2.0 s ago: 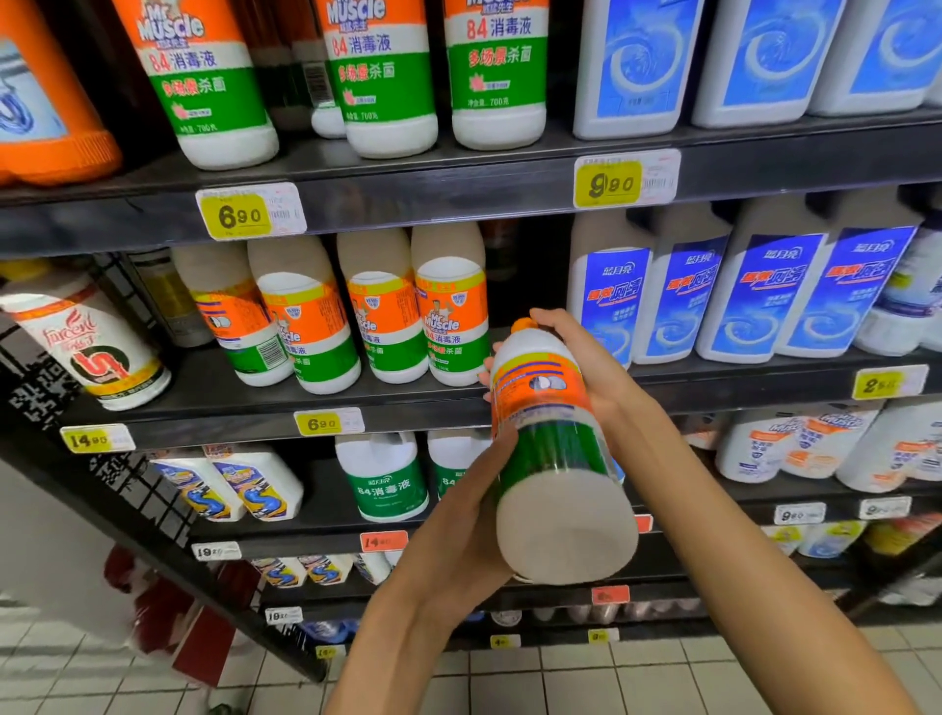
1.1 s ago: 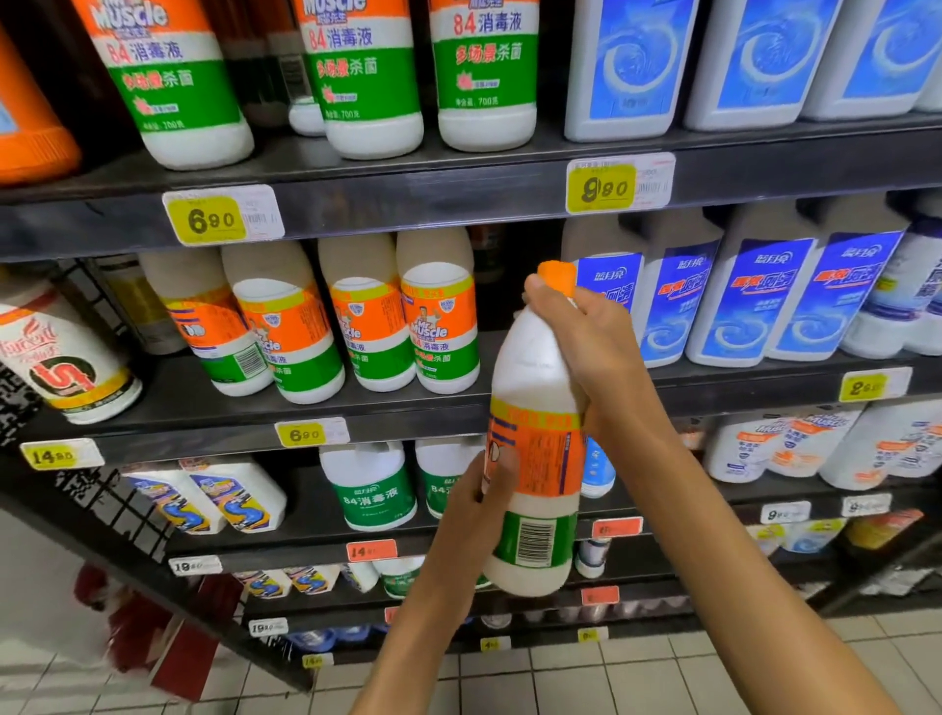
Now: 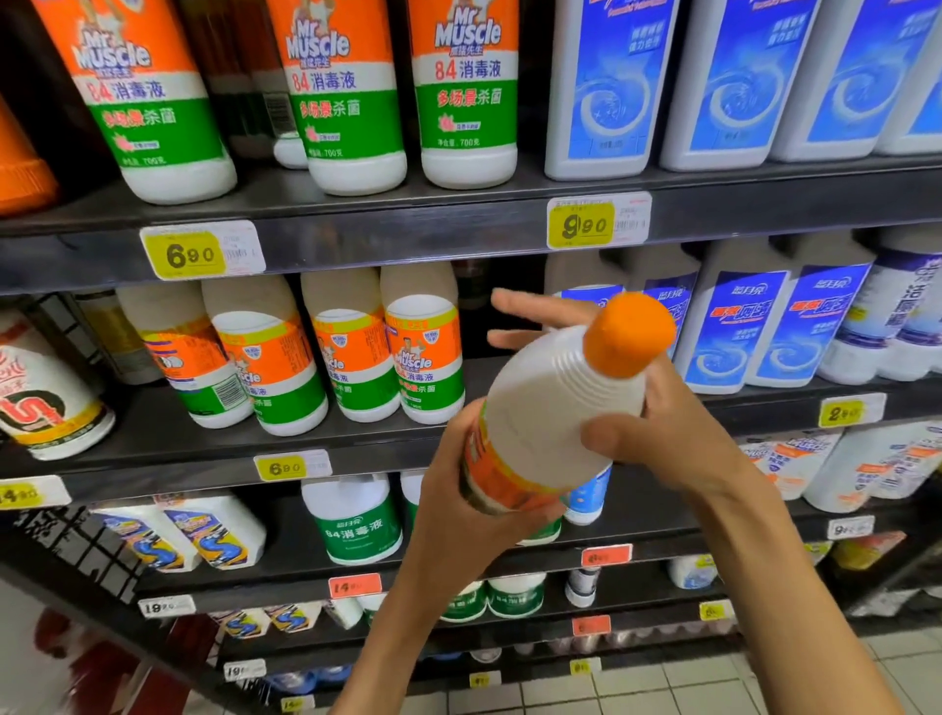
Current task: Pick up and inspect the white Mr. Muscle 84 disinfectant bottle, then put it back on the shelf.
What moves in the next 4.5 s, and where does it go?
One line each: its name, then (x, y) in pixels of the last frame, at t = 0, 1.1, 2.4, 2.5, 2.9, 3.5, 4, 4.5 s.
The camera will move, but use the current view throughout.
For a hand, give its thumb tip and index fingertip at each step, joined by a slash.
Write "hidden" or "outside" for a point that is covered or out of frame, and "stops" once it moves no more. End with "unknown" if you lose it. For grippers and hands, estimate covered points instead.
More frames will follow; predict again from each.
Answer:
white Mr. Muscle 84 disinfectant bottle: (542, 420) (547, 479) (508, 352) (509, 353) (503, 342) (496, 337) (496, 325) (504, 315)
left hand: (561, 505)/(507, 400) (490, 467)/(555, 474) (541, 439)/(473, 386) (538, 439)/(473, 388) (519, 418)/(471, 364) (524, 415)/(460, 366) (506, 414)/(476, 364) (437, 418)/(399, 377)
right hand: (556, 422)/(527, 312) (561, 343)/(500, 334) (494, 269)/(535, 271) (491, 271)/(534, 267) (479, 299)/(525, 258) (504, 345)/(530, 267) (494, 344)/(530, 294) (374, 316)/(425, 307)

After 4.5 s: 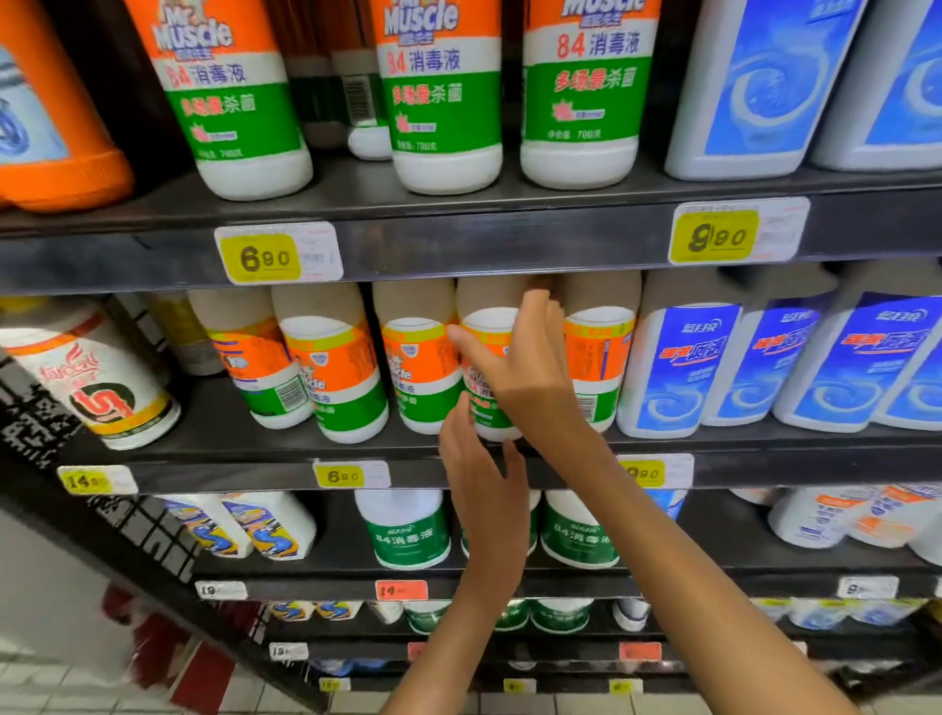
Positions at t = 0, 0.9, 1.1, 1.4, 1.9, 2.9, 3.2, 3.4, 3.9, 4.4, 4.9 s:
white Mr. Muscle 84 disinfectant bottle: (492, 354) (487, 429) (494, 484) (521, 505) (588, 524) (545, 533) (532, 540) (515, 515) (537, 519) (527, 492) (541, 531)
left hand: (507, 438)/(468, 391) (507, 503)/(478, 440) (479, 575)/(495, 526) (492, 574)/(519, 518) (551, 538)/(624, 545) (493, 562)/(619, 591) (497, 603)/(577, 575) (462, 544)/(514, 527) (462, 548)/(540, 517) (550, 570)/(498, 475) (581, 691)/(561, 554)
right hand: (451, 328)/(507, 320) (461, 364)/(501, 306) (549, 334)/(500, 337) (523, 348)/(501, 359) (593, 336)/(535, 350) (535, 403)/(523, 434) (516, 384)/(511, 404) (504, 353)/(521, 358) (550, 362)/(504, 361) (487, 587)/(477, 418) (563, 447)/(474, 386)

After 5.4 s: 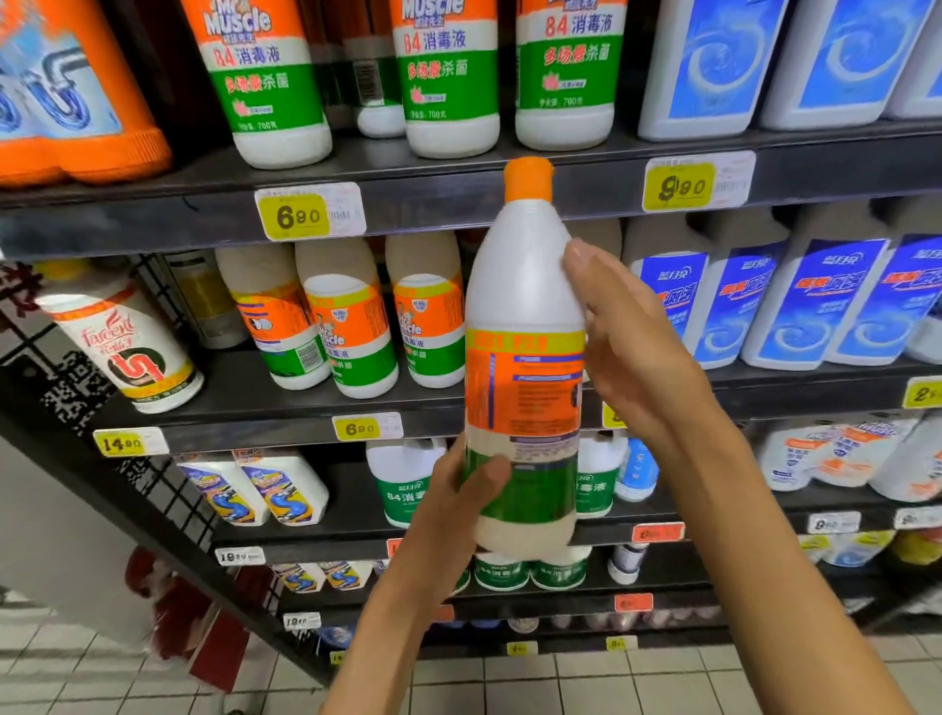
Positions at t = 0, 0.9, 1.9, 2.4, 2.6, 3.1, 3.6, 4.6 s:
white Mr. Muscle 84 disinfectant bottle: (524, 372) (535, 416) (494, 317) (497, 304) (496, 304) (497, 303) (480, 289) (480, 289)
white Mr. Muscle 84 disinfectant bottle: (428, 308) (428, 308) (428, 308) (428, 308) (428, 308) (428, 308) (428, 308) (414, 346)
left hand: (532, 471)/(531, 423) (511, 445)/(546, 432) (517, 379)/(481, 339) (523, 371)/(473, 330) (520, 370)/(473, 326) (522, 378)/(471, 336) (455, 371)/(408, 337) (451, 412)/(389, 364)
right hand: (560, 246)/(534, 244) (553, 285)/(521, 287) (480, 233)/(515, 247) (484, 274)/(531, 243) (488, 295)/(530, 249) (494, 286)/(524, 266) (451, 287)/(480, 243) (373, 281)/(425, 258)

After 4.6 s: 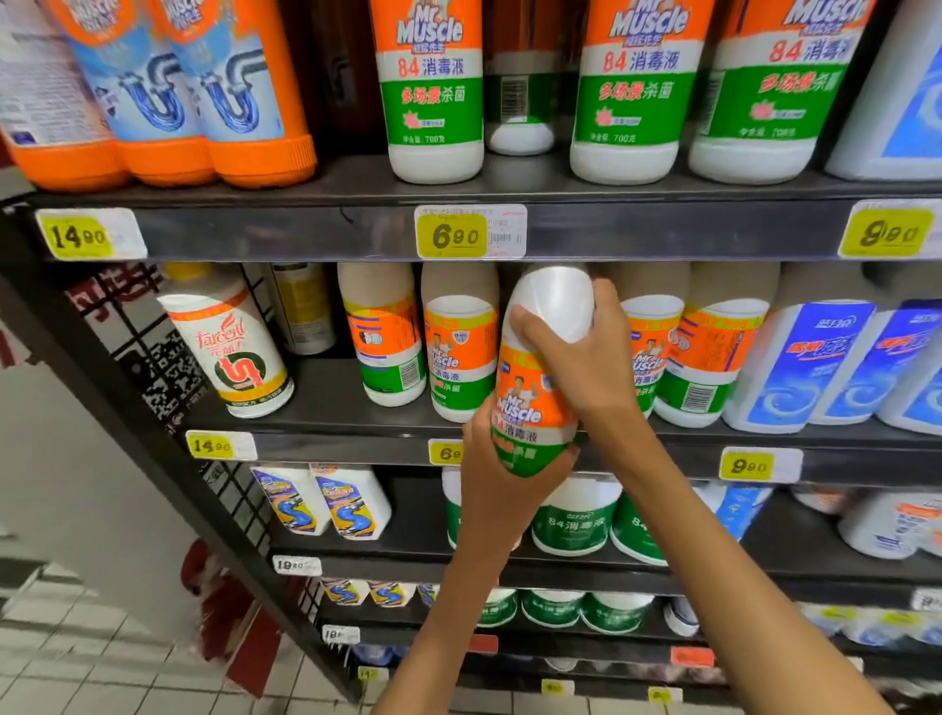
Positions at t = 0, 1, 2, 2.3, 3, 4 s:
white Mr. Muscle 84 disinfectant bottle: (539, 376) (596, 505) (524, 520) (499, 507) (545, 490) (557, 393)
left hand: (571, 450)/(502, 391) (575, 509)/(607, 505) (467, 588)/(563, 533) (492, 599)/(521, 543) (536, 606)/(523, 491) (585, 448)/(561, 421)
right hand: (514, 306)/(565, 285) (597, 345)/(559, 355) (519, 364)/(517, 384) (490, 351)/(497, 340) (550, 465)/(528, 367) (546, 314)/(576, 292)

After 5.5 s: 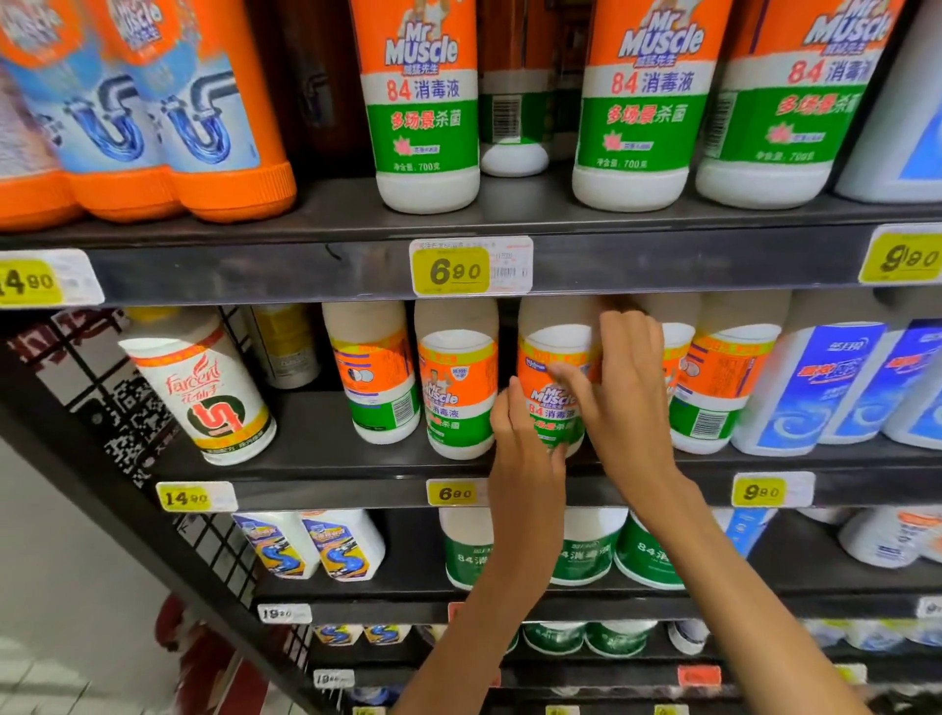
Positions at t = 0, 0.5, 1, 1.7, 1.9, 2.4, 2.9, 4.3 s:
white Mr. Muscle 84 disinfectant bottle: (458, 376) (451, 397) (443, 419) (465, 560) (467, 561) (494, 583) (496, 577) (518, 514)

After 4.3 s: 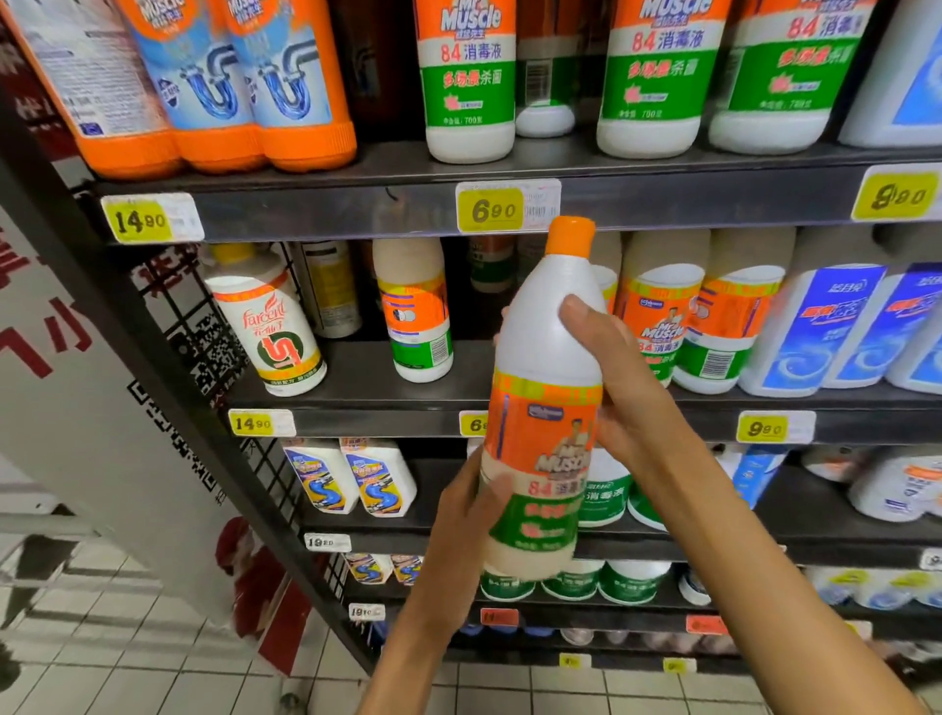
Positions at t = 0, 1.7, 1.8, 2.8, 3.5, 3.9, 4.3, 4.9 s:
white Mr. Muscle 84 disinfectant bottle: (543, 405) (488, 323) (488, 321) (508, 306) stops
white Mr. Muscle 84 disinfectant bottle: (414, 307) (414, 307) (414, 307) (412, 305) (341, 362) (366, 413) (381, 434) (385, 434)
left hand: (534, 468)/(539, 436) (534, 355)/(472, 315) (534, 338)/(469, 311) (449, 348)/(411, 317) (383, 448)/(368, 394) (357, 487)/(416, 463) (362, 436)/(409, 446) (360, 448)/(417, 454)
right hand: (544, 308)/(516, 298) (472, 277)/(504, 258) (476, 280)/(508, 269) (424, 303)/(449, 263) (339, 307)/(367, 250) (389, 299)/(363, 306) (386, 316)/(381, 328) (392, 304)/(397, 319)

